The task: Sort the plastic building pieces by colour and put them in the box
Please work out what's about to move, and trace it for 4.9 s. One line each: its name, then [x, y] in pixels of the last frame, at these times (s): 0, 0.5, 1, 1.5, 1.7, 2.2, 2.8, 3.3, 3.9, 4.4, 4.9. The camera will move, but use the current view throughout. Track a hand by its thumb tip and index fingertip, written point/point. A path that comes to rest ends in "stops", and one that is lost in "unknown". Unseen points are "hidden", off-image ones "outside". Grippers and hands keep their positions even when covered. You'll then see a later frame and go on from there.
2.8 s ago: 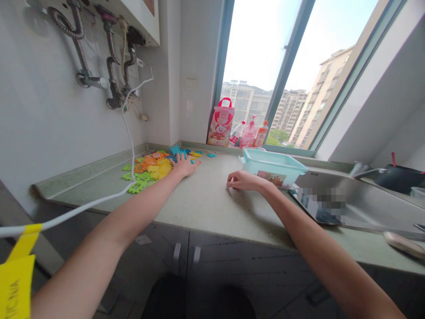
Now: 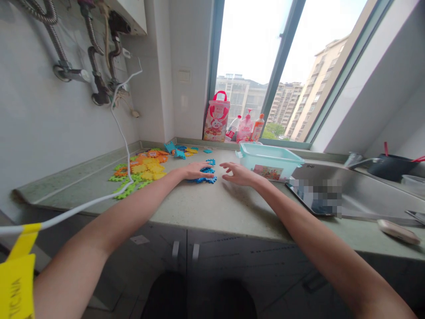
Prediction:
pile of dark blue building pieces: [202, 179] [194, 185] stops
left hand: [213, 177]/[213, 168] [210, 168]/[213, 167] [205, 172]/[208, 171] [208, 173]/[210, 172] [208, 175]/[210, 172] [206, 174]/[207, 167] [208, 173]/[208, 166] [213, 181]/[213, 173] stops
right hand: [223, 177]/[218, 167] [223, 179]/[220, 173] [225, 175]/[221, 166] [221, 176]/[216, 172] [221, 176]/[220, 172] [220, 174]/[219, 168] [222, 182]/[222, 178] [222, 180]/[224, 176] [221, 178]/[218, 172] stops

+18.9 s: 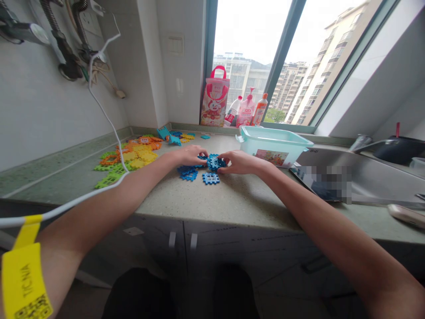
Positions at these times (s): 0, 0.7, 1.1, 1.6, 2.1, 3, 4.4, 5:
small stack of blue building pieces: [215, 161] [215, 162] [215, 161] [215, 162] [215, 161] [215, 162] [214, 159] [242, 120]
blue toothed building piece: [203, 158] [203, 158] [203, 158] [203, 157] [203, 158] [203, 157] [203, 157] [211, 157]
right hand: [219, 171]/[217, 165] [219, 171]/[216, 164] [218, 171]/[216, 163] [219, 171]/[216, 163] [219, 171]/[216, 164] [219, 171]/[216, 163] [218, 167]/[213, 158] [242, 130]/[247, 115]

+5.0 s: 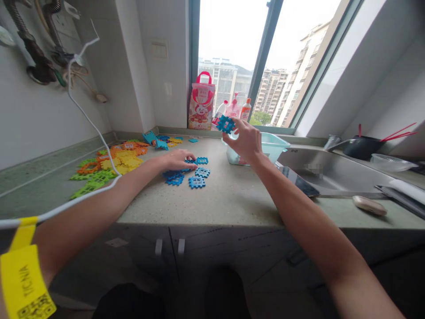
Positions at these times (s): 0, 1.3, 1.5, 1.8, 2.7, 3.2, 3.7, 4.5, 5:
blue square window piece: [197, 183] [197, 180] [199, 175] [201, 174] [201, 173] [203, 173] [204, 176] stops
right hand: [226, 134]/[230, 120] [200, 182]/[197, 169] [202, 178]/[200, 168] [203, 175]/[200, 171] [205, 177]/[200, 173] [200, 174]/[200, 162] [205, 175]/[202, 169] [202, 173]/[201, 167] [203, 174]/[202, 165]

